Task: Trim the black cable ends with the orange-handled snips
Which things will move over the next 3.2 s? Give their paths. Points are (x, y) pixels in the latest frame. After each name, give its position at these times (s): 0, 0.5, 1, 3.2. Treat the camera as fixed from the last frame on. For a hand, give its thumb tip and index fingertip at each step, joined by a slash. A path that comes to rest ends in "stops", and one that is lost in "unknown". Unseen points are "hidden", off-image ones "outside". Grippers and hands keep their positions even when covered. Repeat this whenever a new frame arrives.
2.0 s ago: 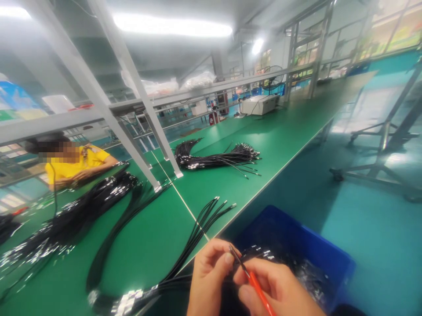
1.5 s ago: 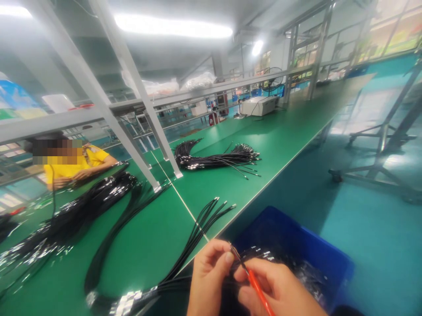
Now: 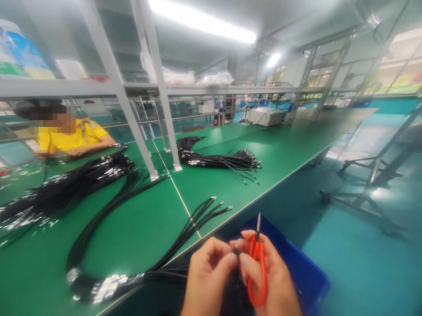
left hand: (238, 255)/(232, 261) (239, 254)/(230, 262) (238, 256)/(239, 267) (231, 254)/(230, 252)
right hand: (239, 249)/(245, 235) (238, 249)/(243, 234) (243, 239)/(247, 232) unknown

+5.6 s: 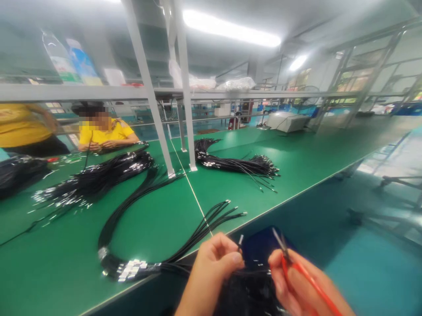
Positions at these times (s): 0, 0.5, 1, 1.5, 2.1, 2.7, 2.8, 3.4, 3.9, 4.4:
orange-handled snips: (295, 268) (320, 267) (316, 273) (299, 287) (298, 285) (285, 286) (285, 284) (288, 281) (283, 277) (285, 275)
black cable: hidden hidden (217, 215) (261, 263) (261, 269) (255, 266) (258, 266) (256, 262) (251, 257) (249, 261)
left hand: (248, 259)/(242, 261) (195, 240)/(198, 241) (201, 224)/(202, 221) (254, 261)/(260, 269) (258, 274)/(260, 281) (260, 265)/(253, 271) (259, 260)/(253, 272) (256, 258)/(248, 263) (234, 250)/(242, 255) (250, 269)/(247, 272)
right hand: (292, 263)/(279, 256) (300, 249)/(292, 246) (291, 247)/(289, 244) (271, 260)/(277, 251) (271, 257)/(278, 253) (262, 261)/(266, 257) (263, 260)/(266, 255) (265, 258)/(265, 259) (261, 255)/(261, 250) (262, 244)/(261, 246)

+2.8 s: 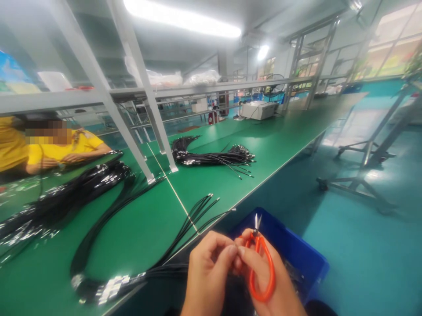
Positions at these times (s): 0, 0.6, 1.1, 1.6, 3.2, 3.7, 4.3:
orange-handled snips: (260, 257) (261, 254) (258, 251) (258, 249) (236, 272) (236, 270) hidden
black cable: (237, 248) (235, 245) (231, 242) (230, 246) (218, 247) (220, 245) (220, 243)
left hand: (237, 243)/(235, 255) (235, 242)/(229, 248) (217, 240)/(225, 242) (232, 252)/(230, 256) (220, 246)/(218, 247) (220, 244)/(221, 247) (221, 243)/(221, 245)
right hand: (240, 242)/(244, 236) (241, 240)/(242, 241) (238, 238)/(239, 234) (237, 228)/(239, 230) (212, 263)/(218, 281) (209, 271)/(222, 278) unknown

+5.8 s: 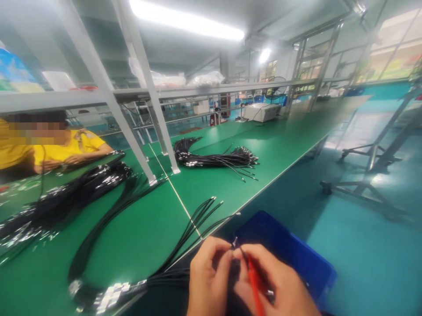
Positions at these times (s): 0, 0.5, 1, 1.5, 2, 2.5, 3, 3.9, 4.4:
orange-handled snips: (253, 276) (256, 275) (260, 274) (259, 268) (258, 262) (252, 261) (265, 260) (312, 251) (288, 251)
black cable: (233, 249) (231, 255) (233, 255) (233, 250) (237, 263) (232, 263) (239, 258) hidden hidden
black cable: (228, 217) (228, 217) (228, 217) (228, 217) (228, 217) (228, 217) (228, 217) (228, 218) (239, 227)
left hand: (229, 252)/(233, 256) (229, 255)/(232, 261) (229, 255)/(233, 263) (230, 253)/(236, 252) (240, 267)/(242, 276) (234, 265)/(236, 272) (240, 262)/(237, 269) (222, 223)/(224, 223) (237, 229)/(240, 232)

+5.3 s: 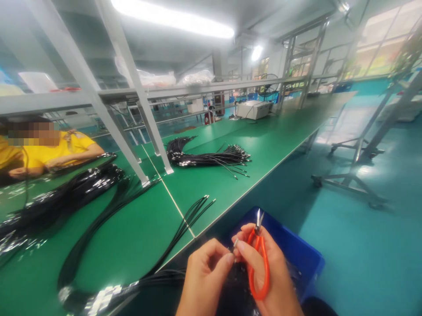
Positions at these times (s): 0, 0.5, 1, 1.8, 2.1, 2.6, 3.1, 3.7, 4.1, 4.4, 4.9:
orange-handled snips: (258, 255) (252, 259) (255, 258) (254, 257) (253, 255) (251, 255) (248, 254) (236, 260) (233, 267) (231, 273) (231, 269)
black cable: (233, 250) (228, 249) (226, 249) (225, 249) (226, 245) (223, 248) (222, 248) (222, 248) (211, 241) (215, 243) (217, 242)
left hand: (234, 254)/(231, 267) (231, 247)/(230, 248) (228, 240)/(225, 246) (224, 242)/(221, 246) (215, 244)/(226, 238) (223, 251)/(226, 253) (222, 247)/(219, 254) (220, 247)/(219, 252) (212, 241)/(211, 242) (218, 244)/(217, 247) (216, 243)/(218, 246)
right hand: (237, 237)/(243, 230) (232, 240)/(236, 236) (233, 244)/(236, 238) (233, 243)/(235, 236) (232, 242)/(236, 233) (231, 242)/(235, 235) (229, 238)/(234, 235) (231, 244)/(223, 246) unknown

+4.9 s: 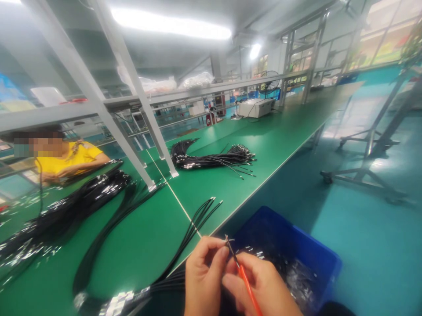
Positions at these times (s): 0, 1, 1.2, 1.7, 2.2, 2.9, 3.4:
orange-handled snips: (243, 273) (248, 270) (249, 268) (262, 247) (263, 242) (265, 247) (265, 247)
black cable: (226, 245) (230, 245) (232, 244) (238, 242) (247, 247) stops
left hand: (225, 246)/(228, 250) (229, 246)/(231, 252) (229, 245)/(233, 250) (235, 245)/(239, 250) (244, 250)/(250, 255) (242, 252)/(244, 256) (243, 252)/(245, 264)
right hand: (216, 276)/(226, 280) (223, 270)/(235, 280) (225, 269)/(235, 279) (243, 237)/(248, 227) (246, 232)/(252, 223) (247, 238)/(253, 225) (248, 234)/(251, 227)

